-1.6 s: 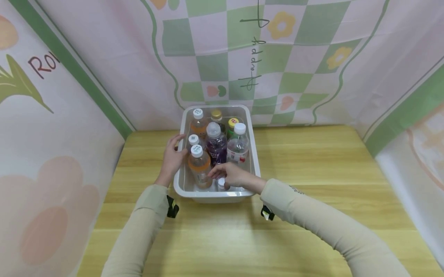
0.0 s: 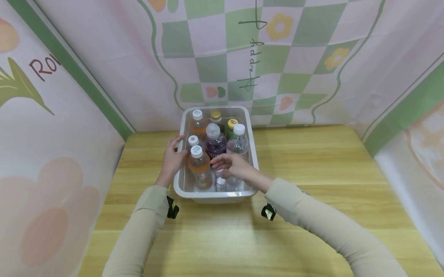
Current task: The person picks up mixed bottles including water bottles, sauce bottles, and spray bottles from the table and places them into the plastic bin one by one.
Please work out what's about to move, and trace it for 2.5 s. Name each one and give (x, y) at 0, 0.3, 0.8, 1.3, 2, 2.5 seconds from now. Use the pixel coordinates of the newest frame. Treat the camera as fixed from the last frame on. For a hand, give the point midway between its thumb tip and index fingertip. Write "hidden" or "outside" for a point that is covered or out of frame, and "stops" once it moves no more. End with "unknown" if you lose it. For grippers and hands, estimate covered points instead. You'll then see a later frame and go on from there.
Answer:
right hand: (227, 169) (235, 153) (259, 130) (254, 127) (250, 130) (250, 135)

